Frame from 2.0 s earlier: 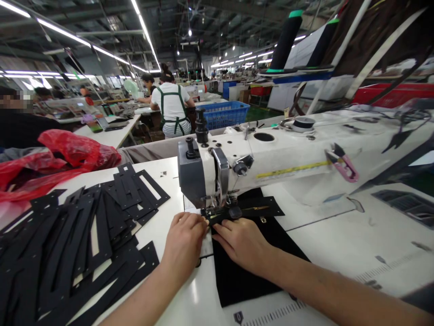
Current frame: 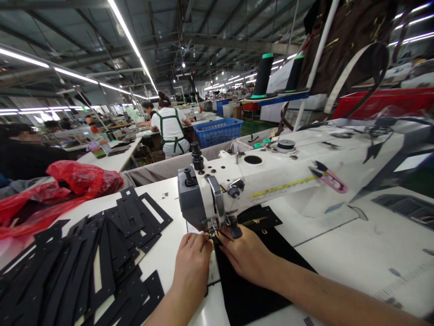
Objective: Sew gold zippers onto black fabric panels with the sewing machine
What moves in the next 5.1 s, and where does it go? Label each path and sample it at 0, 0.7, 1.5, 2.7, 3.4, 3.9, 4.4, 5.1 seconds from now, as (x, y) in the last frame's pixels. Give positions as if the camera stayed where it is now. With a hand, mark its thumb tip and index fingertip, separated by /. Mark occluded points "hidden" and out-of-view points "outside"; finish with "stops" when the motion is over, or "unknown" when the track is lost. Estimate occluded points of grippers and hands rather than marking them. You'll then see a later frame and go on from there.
black fabric panel with gold zipper: (256, 264) (255, 264) (253, 264) (258, 311) (258, 296) (261, 291) (261, 283) (267, 281)
left hand: (210, 244)/(214, 245) (209, 242)/(213, 243) (207, 244)/(212, 246) (233, 269)/(237, 264) (222, 261)/(226, 263) outside (215, 282)/(225, 263) (216, 281)/(222, 257)
right hand: (223, 243)/(215, 240) (226, 237)/(218, 240) (233, 252)/(229, 233) (261, 264)/(253, 272) outside (256, 214)/(245, 210) (257, 227)/(247, 221) (249, 222)/(250, 222)

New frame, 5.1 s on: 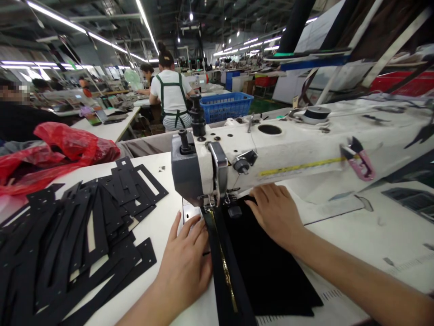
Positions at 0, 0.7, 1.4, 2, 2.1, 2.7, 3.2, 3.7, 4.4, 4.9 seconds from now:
black fabric panel with gold zipper: (256, 258) (251, 256) (250, 253) (239, 241) (241, 242) (245, 241) (247, 243) (241, 234) (242, 232) (236, 220)
left hand: (206, 254)/(214, 233) (202, 251)/(217, 238) (202, 251)/(218, 236) (200, 241)/(215, 226) (200, 243)/(214, 228) (201, 245)/(214, 230) (200, 241)/(214, 231) (200, 234)/(214, 225) (205, 280)/(222, 264) (213, 254)/(207, 262)
right hand: (246, 202)/(247, 202) (225, 236)/(213, 220) (224, 233)/(212, 217) (220, 233)/(208, 226) (221, 245)/(210, 236) (230, 256)/(214, 245) (217, 261)/(212, 228) (218, 251)/(210, 223) (228, 284)/(216, 263) (219, 241)/(225, 258)

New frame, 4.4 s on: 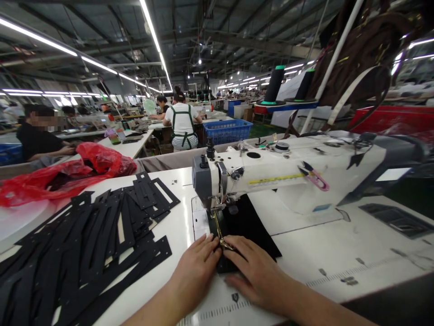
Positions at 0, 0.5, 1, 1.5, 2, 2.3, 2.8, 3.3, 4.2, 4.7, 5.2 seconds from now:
black fabric panel with gold zipper: (241, 228) (237, 219) (241, 222) (242, 220) (241, 212) (242, 210) (241, 208) (243, 209) (239, 210) stops
left hand: (213, 264)/(226, 253) (219, 246)/(214, 251) (217, 256)/(227, 258) (216, 246)/(225, 250) (215, 232)/(221, 235) (215, 227)/(220, 229) (217, 229)/(221, 225) (218, 229)/(222, 226) (214, 233)/(221, 233) (212, 223)/(217, 225) (211, 228)/(216, 226)
right hand: (230, 268)/(221, 251) (223, 235)/(228, 248) (228, 247)/(218, 233) (226, 239)/(217, 224) (223, 225)/(213, 217) (221, 221)/(213, 216) (220, 218)/(221, 216) (221, 207)/(222, 212) (225, 235)/(216, 226) (222, 225)/(214, 223) (225, 223)/(215, 220)

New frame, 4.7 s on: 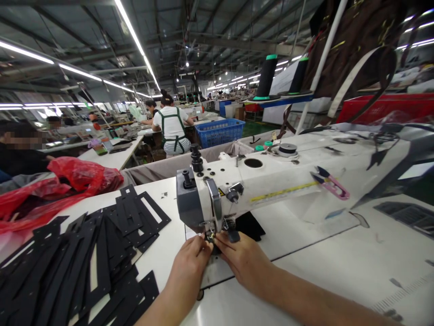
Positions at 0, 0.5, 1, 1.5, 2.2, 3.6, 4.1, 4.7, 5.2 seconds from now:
black fabric panel with gold zipper: (243, 226) (241, 227) (241, 225) (243, 225) (243, 223) (256, 271) (265, 264) (247, 285) (252, 272)
left hand: (210, 249)/(215, 251) (208, 258)/(214, 252) (208, 250)/(213, 248) (208, 248)/(212, 246) (207, 247)/(212, 245) outside (272, 320)/(283, 292) (207, 255)/(212, 247) (206, 248)/(211, 246)
right hand: (222, 251)/(212, 248) (225, 247)/(213, 243) (224, 243)/(213, 241) (222, 241)/(212, 242) (220, 240)/(215, 242) unknown

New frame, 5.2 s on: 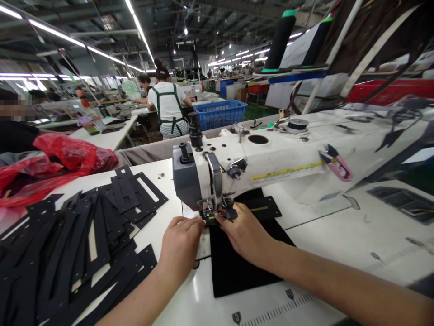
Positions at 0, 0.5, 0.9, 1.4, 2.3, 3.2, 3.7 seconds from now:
right hand: (225, 223)/(217, 219) (220, 227)/(214, 218) (218, 227)/(213, 219) (219, 226)/(215, 217) (222, 224)/(211, 221) (219, 220)/(211, 219) (217, 221)/(208, 220)

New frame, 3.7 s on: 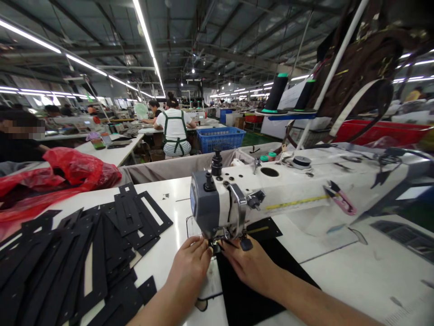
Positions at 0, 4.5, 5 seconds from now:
black fabric panel with gold zipper: (258, 273) outside outside
right hand: (227, 250)/(217, 248) outside outside

